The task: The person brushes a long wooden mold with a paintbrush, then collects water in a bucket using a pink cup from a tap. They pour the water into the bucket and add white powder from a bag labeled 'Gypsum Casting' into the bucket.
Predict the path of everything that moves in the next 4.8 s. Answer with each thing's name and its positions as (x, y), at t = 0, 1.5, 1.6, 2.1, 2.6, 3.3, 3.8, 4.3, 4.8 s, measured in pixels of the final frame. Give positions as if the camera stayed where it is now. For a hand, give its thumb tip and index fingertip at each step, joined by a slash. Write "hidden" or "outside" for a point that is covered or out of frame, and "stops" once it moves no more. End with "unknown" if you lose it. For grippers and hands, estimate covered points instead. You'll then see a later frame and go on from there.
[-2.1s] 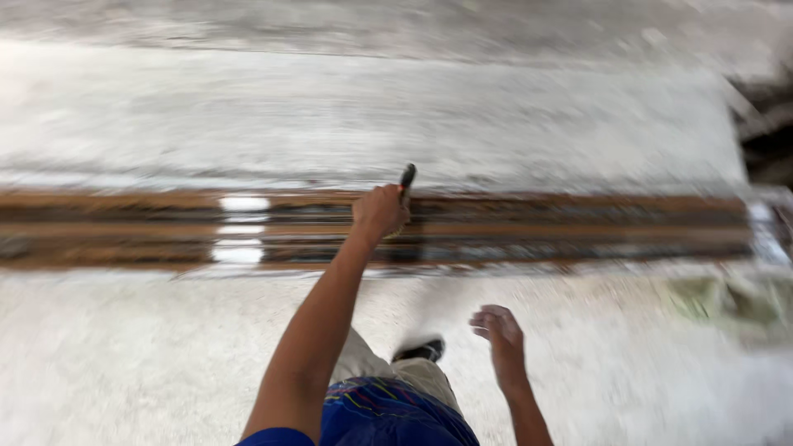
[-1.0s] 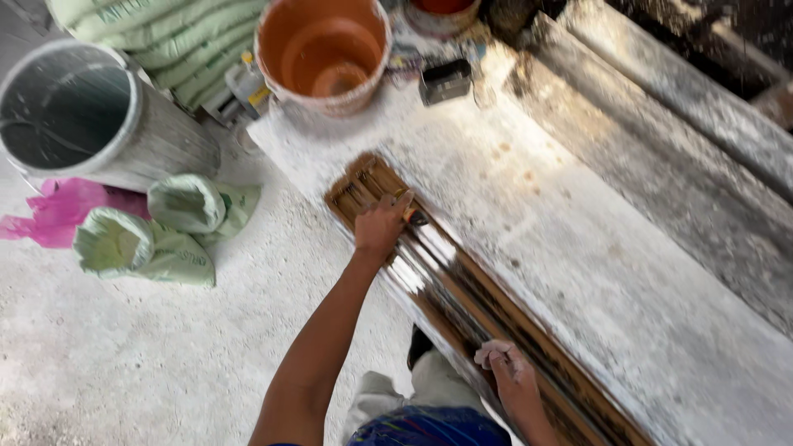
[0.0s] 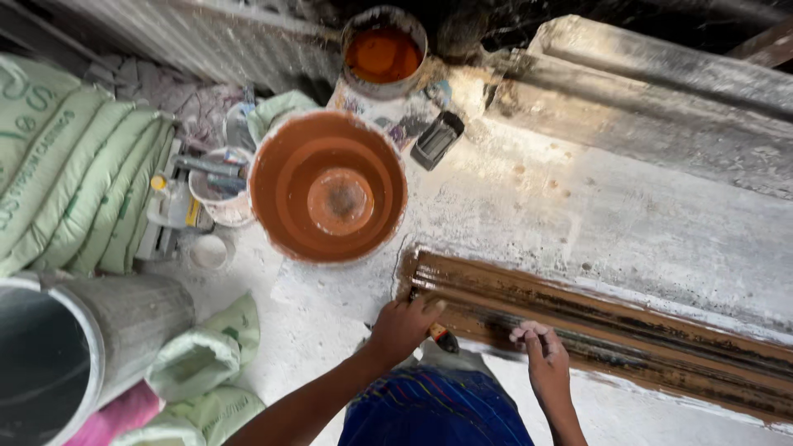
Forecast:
paintbrush: (435, 331) (396, 49) (396, 49) (396, 49) (396, 49) hidden hidden hidden hidden
orange plastic bucket: (327, 186) (327, 186) (342, 194) (361, 258) outside outside outside outside outside
left hand: (429, 322)/(442, 302) (256, 146)/(223, 124) (269, 191)/(227, 176) (273, 286)/(271, 261) outside/(472, 420) outside outside outside outside
right hand: (529, 331)/(522, 326) (470, 250)/(463, 244) (450, 244)/(449, 228) (398, 314)/(416, 292) outside outside outside outside outside

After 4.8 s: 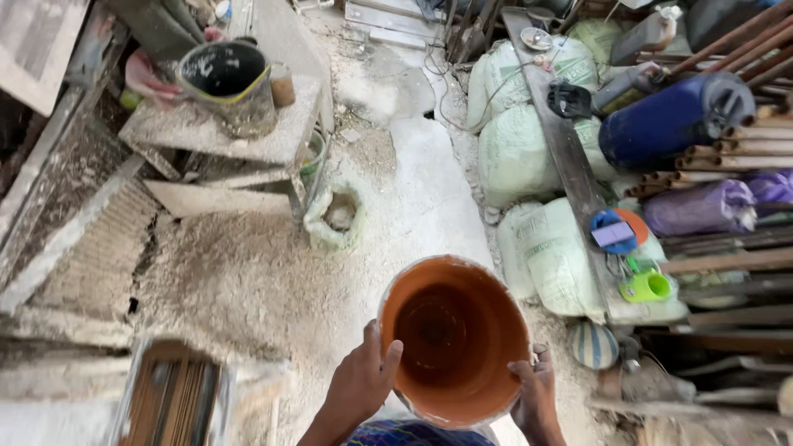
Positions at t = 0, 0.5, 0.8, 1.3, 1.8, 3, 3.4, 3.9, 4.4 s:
orange plastic bucket: (452, 341) (473, 144) (467, 72) outside outside outside outside outside (349, 73)
left hand: (394, 349)/(373, 329) (441, 131)/(425, 132) (439, 58)/(424, 65) outside outside outside outside outside (361, 54)/(366, 59)
right hand: (512, 365)/(524, 346) (516, 152)/(520, 143) (504, 69)/(505, 63) outside outside outside outside outside (329, 4)/(322, 15)

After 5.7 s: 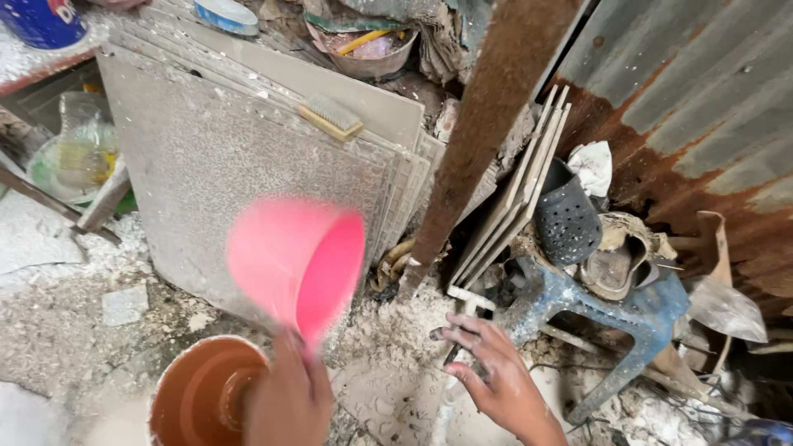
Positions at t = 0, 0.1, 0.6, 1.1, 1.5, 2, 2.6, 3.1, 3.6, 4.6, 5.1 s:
pink cup with handle: (299, 265) (368, 337) (426, 330) (416, 332) (415, 329) (411, 332) (407, 336) stops
left hand: (315, 348)/(304, 321) (366, 373)/(348, 360) (409, 374)/(402, 373) (401, 377)/(394, 379) (399, 375)/(394, 381) (393, 375)/(389, 387) (388, 376)/(384, 389) (389, 376)/(385, 395) stops
right hand: (445, 368)/(445, 330) (433, 353)/(441, 323) (437, 322)/(450, 311) (445, 325)/(449, 317) (465, 332)/(444, 313) stops

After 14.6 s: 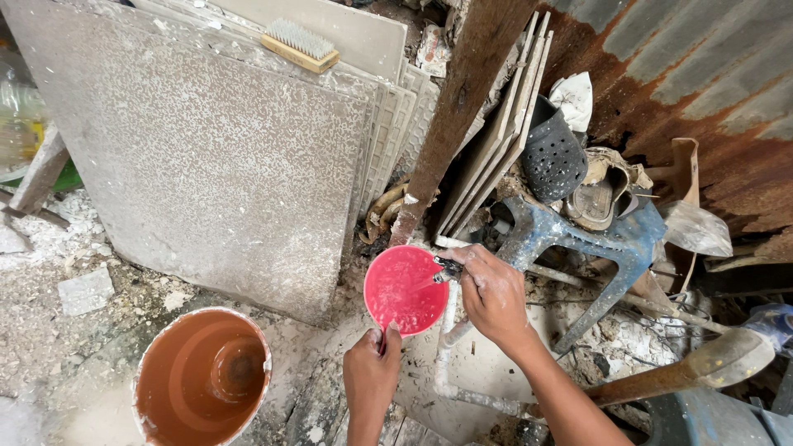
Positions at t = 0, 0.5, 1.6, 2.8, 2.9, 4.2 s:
pink cup with handle: (406, 290) (408, 291) (232, 346) (192, 382) (192, 380) (421, 289)
metal tap with black handle: (449, 269) (449, 269) (495, 279) (495, 279) (495, 279) (459, 266)
left hand: (394, 329)/(390, 353) (394, 330)/(393, 351) (228, 392)/(242, 419) (227, 415)/(213, 422) (226, 414)/(211, 419) (418, 338)/(405, 348)
right hand: (470, 270)/(448, 251) (471, 269)/(449, 255) (308, 369)/(299, 372) (341, 368)/(336, 356) (364, 371)/(353, 353) (443, 268)/(472, 257)

